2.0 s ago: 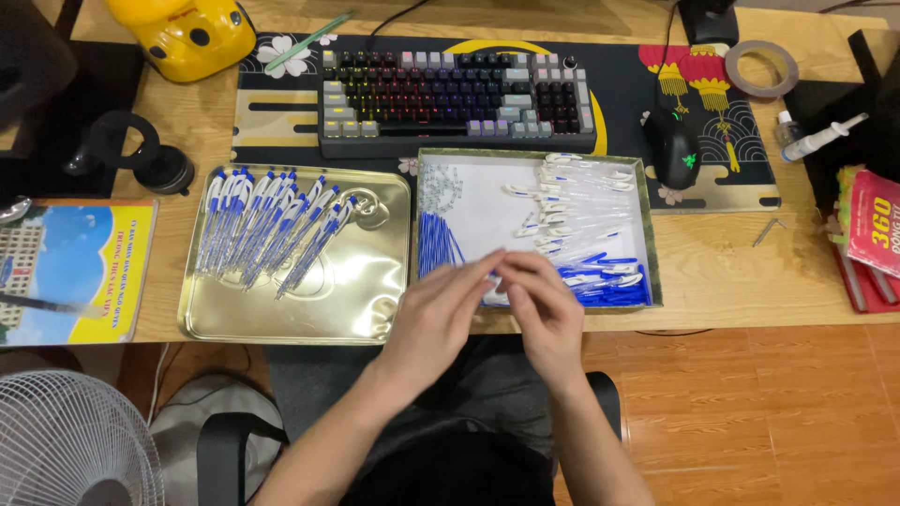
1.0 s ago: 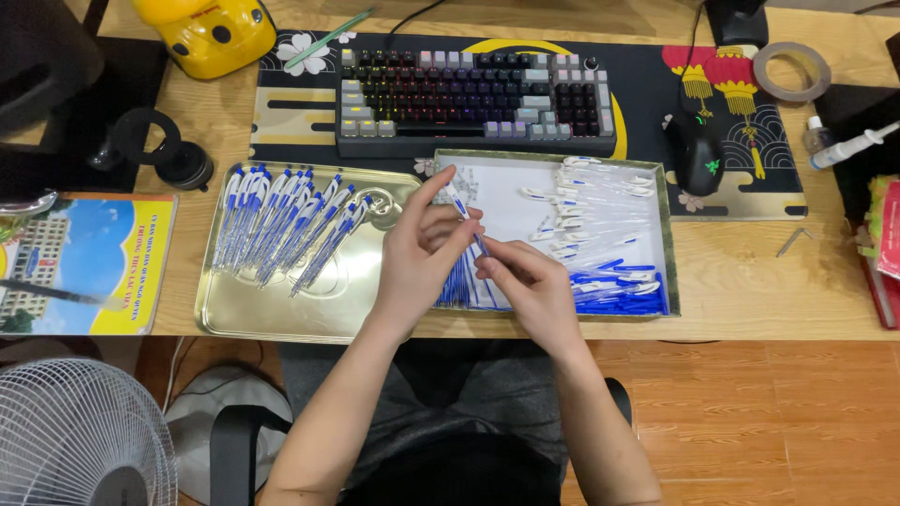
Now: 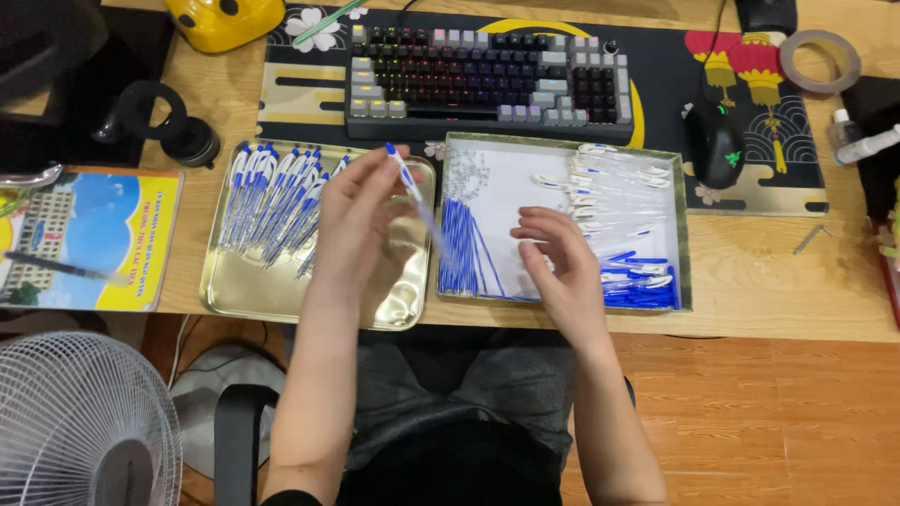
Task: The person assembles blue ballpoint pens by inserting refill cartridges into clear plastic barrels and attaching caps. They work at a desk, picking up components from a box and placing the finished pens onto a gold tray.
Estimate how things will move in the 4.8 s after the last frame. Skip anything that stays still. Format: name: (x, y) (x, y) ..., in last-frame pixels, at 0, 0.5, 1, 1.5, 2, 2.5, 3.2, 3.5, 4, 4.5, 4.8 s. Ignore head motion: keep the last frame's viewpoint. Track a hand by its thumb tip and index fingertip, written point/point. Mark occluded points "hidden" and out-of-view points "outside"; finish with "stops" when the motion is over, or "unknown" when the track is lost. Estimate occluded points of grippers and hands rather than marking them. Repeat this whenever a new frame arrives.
blue and white ballpoint pen: (419, 204) (359, 197) (356, 217) stops
clear pen barrel with white clip: hidden hidden hidden hidden hidden hidden hidden hidden hidden (429, 213) (386, 211)
thin blue ink refill: hidden hidden hidden hidden hidden hidden (512, 228) (495, 223) (512, 231) stops
left hand: (400, 166)/(412, 152) (380, 197)/(377, 177) (372, 188)/(364, 165) (484, 260)/(478, 259) (481, 276)/(499, 239) (482, 263)/(498, 221) (491, 252)/(505, 203) (488, 242)/(510, 195) (512, 257)/(528, 221) (415, 204)/(433, 206) (359, 203)/(381, 208)
right hand: (525, 243)/(523, 223) (594, 244)/(587, 237) (599, 250)/(604, 241) (543, 258)/(540, 249) (500, 273)/(516, 261) (539, 270)/(545, 269) (575, 267)/(582, 258) (590, 255)/(579, 238) (589, 239)/(582, 202) (558, 206)/(559, 198) (555, 196)/(564, 199)

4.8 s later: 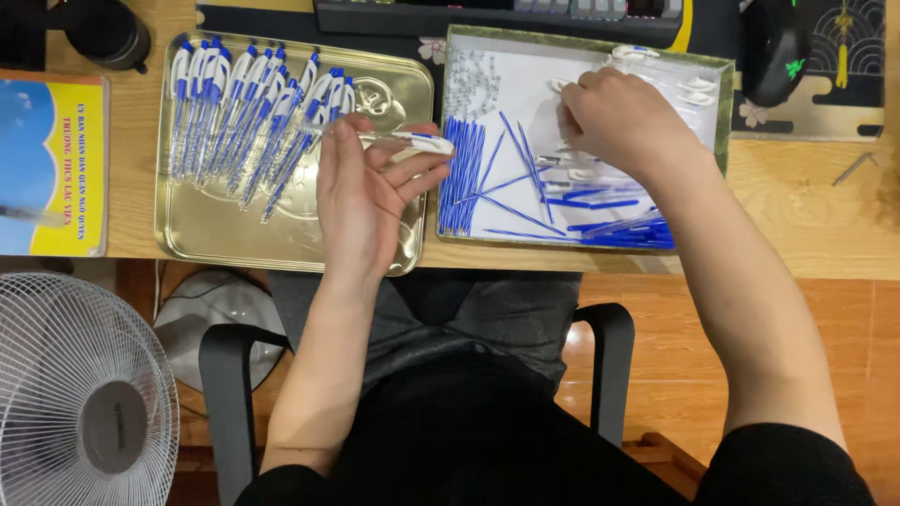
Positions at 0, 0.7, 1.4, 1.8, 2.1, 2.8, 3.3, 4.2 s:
clear pen barrel with white clip: (380, 136) (390, 137) (386, 141) (371, 141) (395, 153) (462, 192) (440, 186) (442, 184)
thin blue ink refill: (534, 171) (534, 171) (534, 171) (534, 181) (574, 149) (604, 227) (589, 223) (487, 201)
left hand: (345, 125)/(373, 132) (377, 133)/(380, 128) (368, 136)/(383, 136) (356, 136)/(371, 129) (364, 143)/(376, 127) (478, 196)/(460, 161) (443, 185)/(432, 163) (440, 183)/(431, 156)
right hand: (580, 115)/(590, 118) (488, 158)/(476, 157) (518, 125)/(506, 96) (529, 157)/(539, 155) (592, 114)/(591, 120) (584, 231)/(588, 214) (589, 219)/(575, 208) (519, 224)/(542, 134)

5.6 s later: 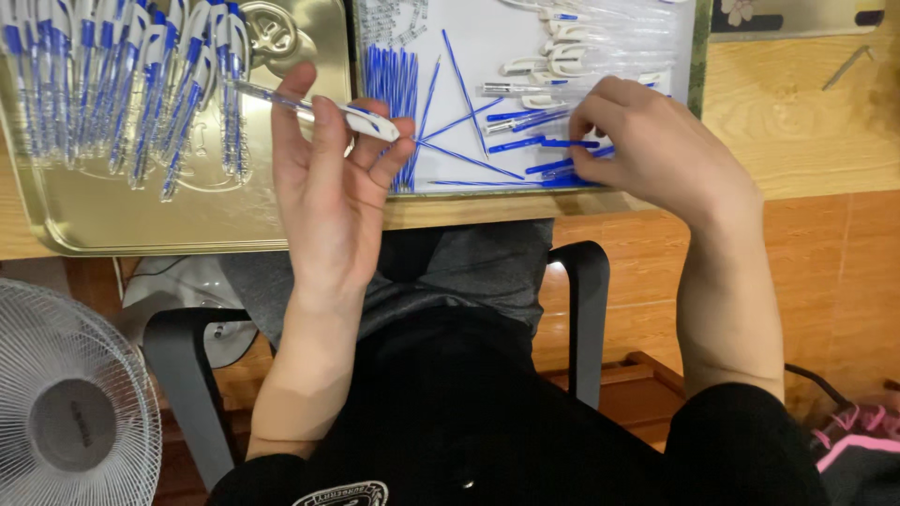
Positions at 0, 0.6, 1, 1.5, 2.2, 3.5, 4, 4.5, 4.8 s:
clear pen barrel with white clip: (316, 108) (321, 113) (283, 121) (253, 136) (284, 147) (403, 154) (360, 141) (326, 158) (245, 58)
blue pen plunger cap: (570, 143) (456, 140) (438, 143) (444, 144) (457, 177) (510, 168) (480, 161) (432, 194) hidden
left hand: (326, 109)/(319, 73) (358, 120)/(334, 72) (347, 131)/(321, 107) (320, 144)/(290, 120) (362, 158)/(340, 128) (446, 156)/(440, 145) (406, 145)/(409, 138) (370, 162)/(375, 159) (266, 106)/(257, 82)
right hand: (581, 151)/(580, 143) (480, 144)/(479, 142) (449, 152)/(451, 143) (462, 154)/(468, 151) (457, 194)/(492, 121) (706, 119)/outside (719, 118)/outside (729, 131)/(691, 42) outside

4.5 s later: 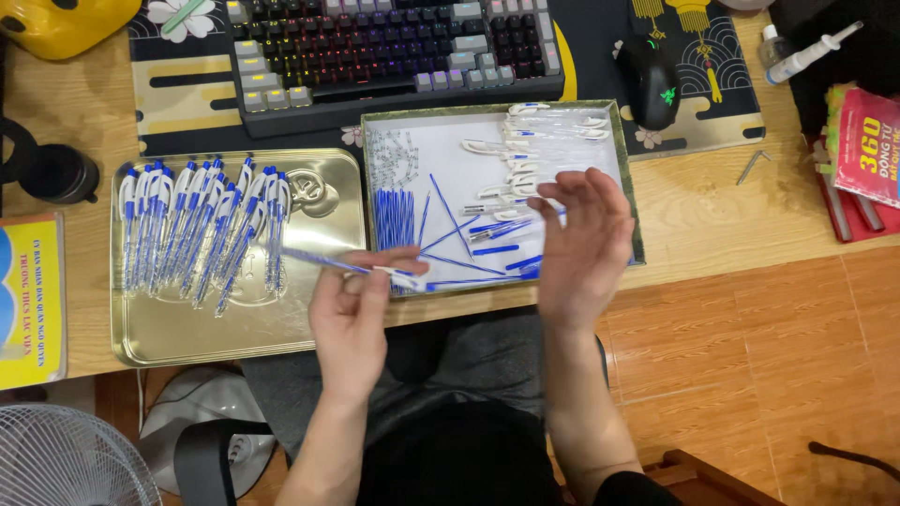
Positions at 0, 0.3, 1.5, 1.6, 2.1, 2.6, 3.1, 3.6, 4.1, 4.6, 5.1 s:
clear pen barrel with white clip: (352, 267) (299, 209) (286, 261) (281, 269) (294, 226) (293, 258) (284, 263) (270, 236) (285, 224) stops
black computer mouse: (648, 82) (648, 82) (662, 78) (661, 80) (665, 68) (685, 77) (684, 113) (683, 135) (683, 113) (677, 102) (673, 125)
left hand: (382, 268)/(385, 266) (307, 236)/(302, 222) (278, 301)/(292, 278) (279, 299)/(270, 267) (296, 239)/(282, 219) (300, 273)/(303, 258) (289, 279)/(290, 259) (294, 247)/(275, 242) (410, 273)/(395, 257) (501, 265)/(493, 232) (495, 249)/(491, 231)
right hand: (632, 224)/(593, 171) (698, 84)/(686, 78) (652, 92)/(677, 55) (652, 94)/(676, 51) (659, 85)/(685, 43) (677, 85)/(702, 49) (669, 120)/(665, 104) (536, 236)/(530, 207) (662, 93)/(662, 82) (670, 118)/(682, 78) (678, 131)/(664, 126)

